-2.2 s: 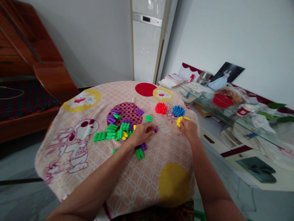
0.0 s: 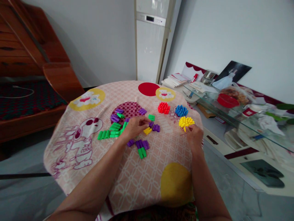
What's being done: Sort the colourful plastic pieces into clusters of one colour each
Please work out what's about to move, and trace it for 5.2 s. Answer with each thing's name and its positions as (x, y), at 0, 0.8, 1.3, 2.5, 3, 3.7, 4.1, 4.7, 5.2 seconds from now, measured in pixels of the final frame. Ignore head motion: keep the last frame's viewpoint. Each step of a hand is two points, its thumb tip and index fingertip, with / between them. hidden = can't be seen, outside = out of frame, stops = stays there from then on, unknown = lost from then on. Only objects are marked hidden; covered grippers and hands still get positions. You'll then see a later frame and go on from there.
yellow plastic piece: (147, 131) (150, 131) (168, 134) hidden (189, 129) hidden hidden hidden hidden
left hand: (149, 126)/(150, 123) (149, 133)/(151, 131) (156, 135)/(160, 132) (155, 132)/(157, 131) (147, 125)/(149, 123) (127, 134)/(129, 132) (128, 131)/(129, 132) (132, 129)/(132, 132) (133, 129)/(132, 131)
right hand: (187, 127)/(187, 129) (163, 136)/(162, 138) (172, 134)/(171, 136) unknown

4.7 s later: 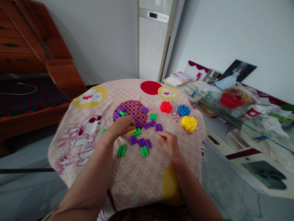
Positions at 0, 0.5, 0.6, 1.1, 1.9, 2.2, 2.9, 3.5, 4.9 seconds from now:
yellow plastic piece: (131, 131) (133, 132) (137, 131) (154, 139) (187, 126) hidden hidden hidden hidden
purple plastic piece: (159, 127) (159, 127) (159, 127) (159, 127) (159, 127) (159, 127) (159, 127) (158, 122) (170, 119)
left hand: (135, 128)/(134, 130) (136, 127)/(134, 130) (139, 126)/(138, 129) (159, 133)/(156, 134) (148, 120)/(149, 119) (138, 113)/(140, 112) (118, 111)/(121, 108) (123, 111)/(125, 109) (117, 110)/(119, 109)
right hand: (159, 137)/(158, 140) (159, 137)/(158, 140) (158, 137)/(158, 139) (158, 137)/(155, 138) (186, 126)/(186, 126) (169, 127)/(169, 128) (147, 120)/(146, 120) (160, 124)/(157, 122) (171, 121)/(166, 118)

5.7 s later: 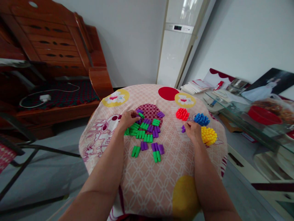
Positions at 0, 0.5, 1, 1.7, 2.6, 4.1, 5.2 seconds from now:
purple plastic piece: (147, 122) (145, 118) (151, 118) (161, 117) (180, 125) (182, 126) hidden
purple plastic piece: (161, 115) (161, 115) (161, 115) (161, 115) (161, 115) (162, 114) (179, 125)
left hand: (139, 118)/(139, 116) (147, 120)/(147, 117) unknown

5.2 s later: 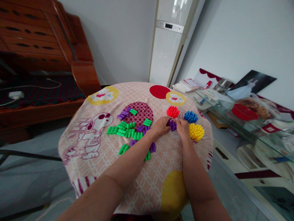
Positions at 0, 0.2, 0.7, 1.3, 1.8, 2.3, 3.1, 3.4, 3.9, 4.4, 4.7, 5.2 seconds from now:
purple plastic piece: (124, 114) (124, 114) (128, 113) (134, 115) (139, 119) (162, 119) (168, 130) (170, 130) stops
purple plastic piece: (121, 117) (121, 117) (122, 119) (122, 123) stops
purple plastic piece: (127, 109) (127, 109) (127, 109) (137, 120) (136, 117) (135, 115) stops
green plastic piece: (133, 112) (133, 112) (133, 112) (139, 115) stops
left hand: (168, 127)/(171, 119) (168, 127)/(172, 118) (126, 108)/(127, 104) (130, 115)/(135, 114) (136, 123)/(141, 120) (158, 121)/(161, 120) (168, 135)/(168, 132) (167, 132)/(168, 130) (166, 129)/(169, 127) (169, 131)/(172, 126) (164, 129)/(166, 126) (140, 130)/(144, 128)

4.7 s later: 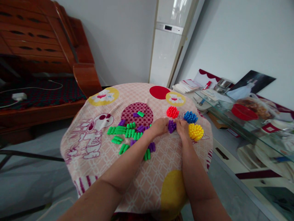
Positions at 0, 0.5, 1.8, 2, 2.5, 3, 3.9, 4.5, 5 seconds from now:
purple plastic piece: (141, 129) (142, 129) (166, 123) (167, 123) (168, 124) hidden hidden hidden hidden
purple plastic piece: (146, 135) (146, 135) hidden hidden (146, 135) (152, 122) (168, 123) (168, 125) hidden
purple plastic piece: (148, 130) (148, 130) (148, 130) (148, 130) (148, 130) (148, 130) (151, 132) (152, 133) (159, 119)
left hand: (164, 129)/(166, 126) (140, 130)/(144, 128) (165, 126)/(166, 124) (165, 127)/(167, 122) (146, 131)/(146, 129) (151, 121)/(150, 120) (164, 126)/(169, 126) (151, 131)/(150, 129) (158, 119)/(159, 118)

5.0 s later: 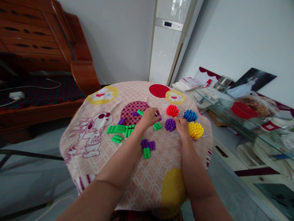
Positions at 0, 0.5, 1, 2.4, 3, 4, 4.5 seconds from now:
purple plastic piece: (159, 117) (165, 122) (165, 124) hidden hidden hidden hidden
purple plastic piece: (121, 122) (121, 122) (121, 122) (167, 128) (167, 129) hidden hidden
purple plastic piece: (152, 145) (152, 145) (152, 145) (152, 145) (152, 145) (169, 129) (176, 125)
left hand: (158, 118)/(158, 116) (163, 125)/(166, 121) (156, 119)/(157, 114) (163, 127)/(169, 128) (152, 130)/(155, 128) (167, 126)/(170, 125) (178, 126)/(176, 126)
right hand: (175, 118)/(174, 123) (176, 117)/(174, 123) (176, 117)/(175, 124) (176, 116)/(174, 124) (176, 117)/(174, 124) (178, 116)/(174, 123) (181, 113)/(176, 122)

